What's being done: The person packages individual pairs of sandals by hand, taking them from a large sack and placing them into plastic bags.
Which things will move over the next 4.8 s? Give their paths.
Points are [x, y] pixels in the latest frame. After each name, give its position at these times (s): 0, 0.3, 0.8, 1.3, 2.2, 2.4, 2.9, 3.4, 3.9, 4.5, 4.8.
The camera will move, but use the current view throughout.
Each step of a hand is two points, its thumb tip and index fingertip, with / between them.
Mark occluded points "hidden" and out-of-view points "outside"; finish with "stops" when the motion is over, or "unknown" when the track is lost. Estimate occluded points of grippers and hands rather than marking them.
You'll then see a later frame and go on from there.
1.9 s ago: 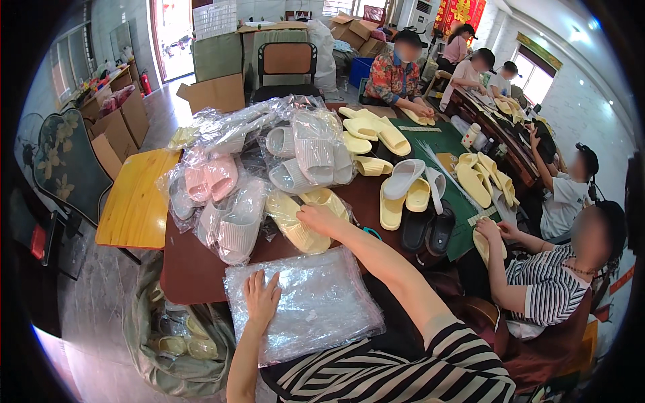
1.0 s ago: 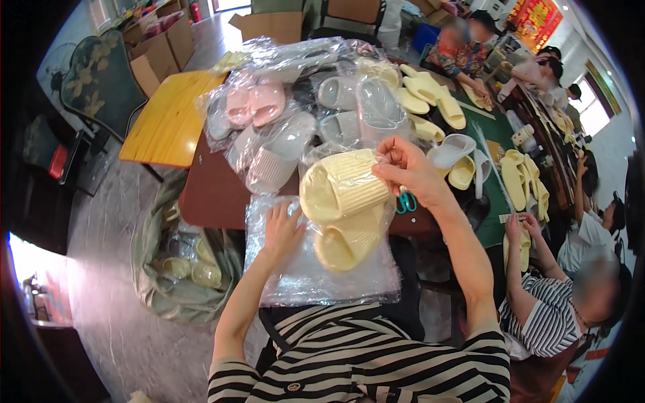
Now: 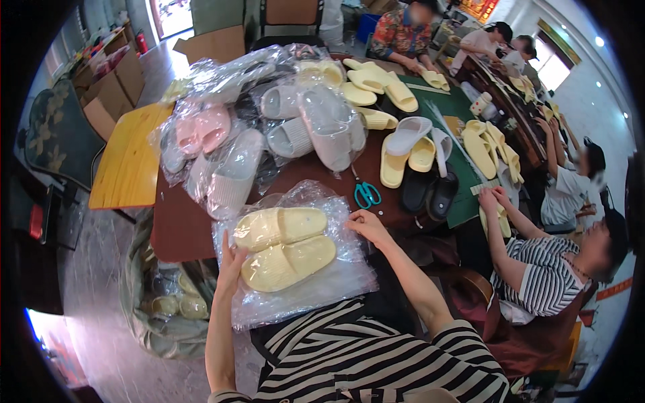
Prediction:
pair of yellow sandals: [285, 247] [283, 246] [277, 257] [272, 255] [295, 246] [299, 254] [291, 260] [292, 257] [293, 257] [347, 244] [401, 204]
clear plastic bag: [294, 237] [291, 240] [284, 248] [278, 253] [285, 255] [282, 261] [293, 258] [304, 258] [308, 257] [320, 255] [285, 266]
left hand: [245, 249]/[227, 233] [248, 257]/[221, 231] [242, 267]/[220, 241] [240, 266]/[221, 240] [233, 289]/[225, 273] [232, 288]/[218, 271] [220, 242]/[223, 247] [225, 230]/[223, 232] [229, 237]/[225, 226] [250, 252]/[241, 232] [253, 254]/[242, 232]
right hand: [346, 223]/[350, 218] [347, 214]/[346, 210] [344, 250]/[335, 247] [319, 253]/[314, 226] [338, 250]/[332, 245] [340, 253]/[333, 248] [328, 255]/[321, 247] [327, 254]/[320, 244] [323, 255]/[316, 245] [380, 251]/[375, 241] [435, 228]/[433, 220]

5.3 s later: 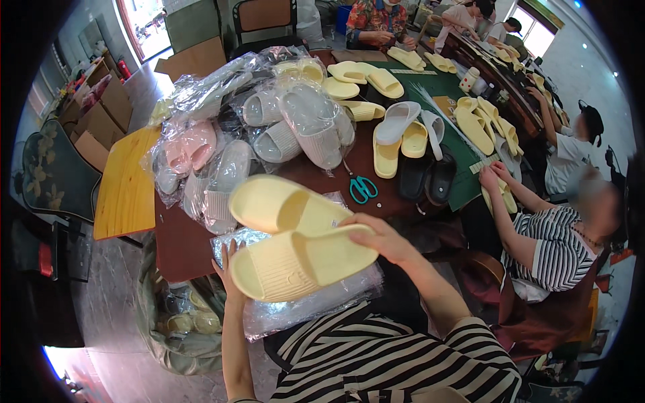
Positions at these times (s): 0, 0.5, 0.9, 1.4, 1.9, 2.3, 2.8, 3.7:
pair of yellow sandals: [297, 242] [342, 248] [345, 250] [345, 252] [348, 252] [349, 252] [349, 252] [360, 192]
right hand: [353, 237]/[345, 226] [375, 250]/[368, 233] [375, 255]/[372, 230] [371, 256]/[368, 232] [374, 256]/[370, 233] [374, 257]/[370, 234] [374, 256]/[369, 235] [390, 215]/[393, 188]

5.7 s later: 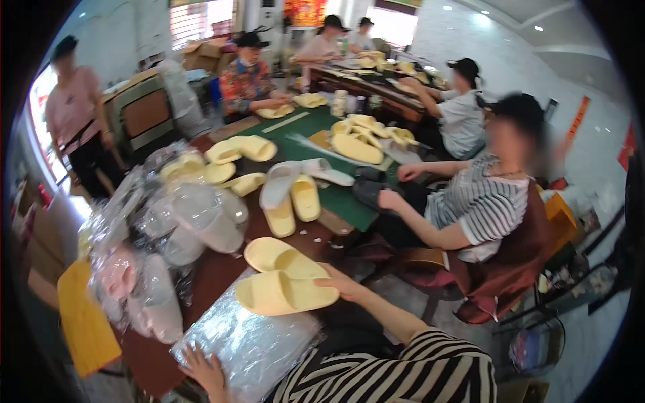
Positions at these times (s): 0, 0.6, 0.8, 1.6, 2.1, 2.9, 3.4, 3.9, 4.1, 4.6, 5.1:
pair of yellow sandals: [284, 280] [324, 198] [321, 200] [315, 197] stops
pair of light gray sandals: [156, 300] [156, 300] [156, 300] [156, 300] [156, 300] [159, 317] [236, 346] [235, 347] [228, 348] [230, 346] [229, 351]
clear plastic bag: [156, 298] [156, 298] [156, 298] [156, 298] [156, 298] [162, 320] [239, 340] [240, 339] [233, 341] [236, 340] [238, 344]
left hand: [213, 359]/[194, 348] [211, 360]/[193, 347] [214, 357]/[195, 343] [215, 357]/[194, 346] [217, 356]/[197, 344] [220, 354]/[200, 342] [189, 366]/[184, 360] [193, 365]/[180, 361] [191, 369]/[176, 362] [188, 365]/[182, 359] [187, 365]/[180, 358]
right hand: [314, 283]/[309, 267] [330, 217]/[336, 212] [318, 218]/[328, 214] [267, 274]/[256, 263] [207, 317]/[200, 312] [162, 312]/[160, 302] [244, 345]/[243, 342] [271, 307]/[265, 306] [260, 306]/[259, 307] [273, 310]/[270, 317] [270, 333]/[269, 335]

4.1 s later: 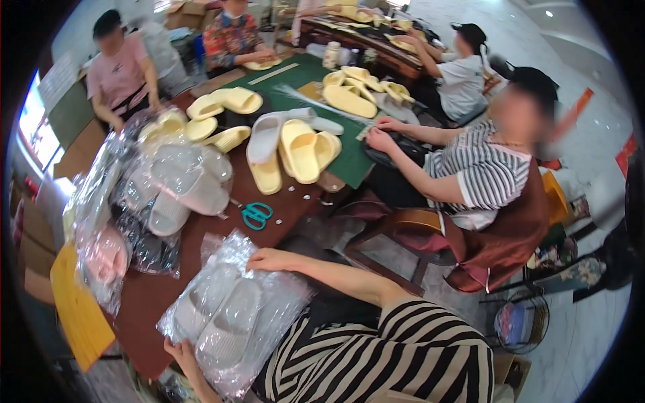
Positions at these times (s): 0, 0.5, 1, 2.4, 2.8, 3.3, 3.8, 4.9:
pair of light gray sandals: [220, 314] [220, 313] [220, 318] [229, 313] [245, 300] [252, 286] [256, 284] [251, 282]
clear plastic bag: [224, 305] [226, 305] [229, 308] [233, 304] [237, 305] [230, 300] [232, 300] [223, 308]
left hand: [184, 340]/[169, 335] [181, 336]/[174, 331] [180, 336]/[172, 328] [180, 338]/[176, 331] [175, 340]/[168, 334] [187, 348]/[174, 335] [178, 349]/[167, 336] [193, 331]/[179, 320]
right hand: [251, 268]/[249, 270] [263, 278]/[261, 285] [261, 299]/[261, 300] [258, 295]/[241, 283] [272, 280]/[263, 273] [282, 269]/[275, 263] [288, 266]/[280, 259] [291, 265]/[279, 257]

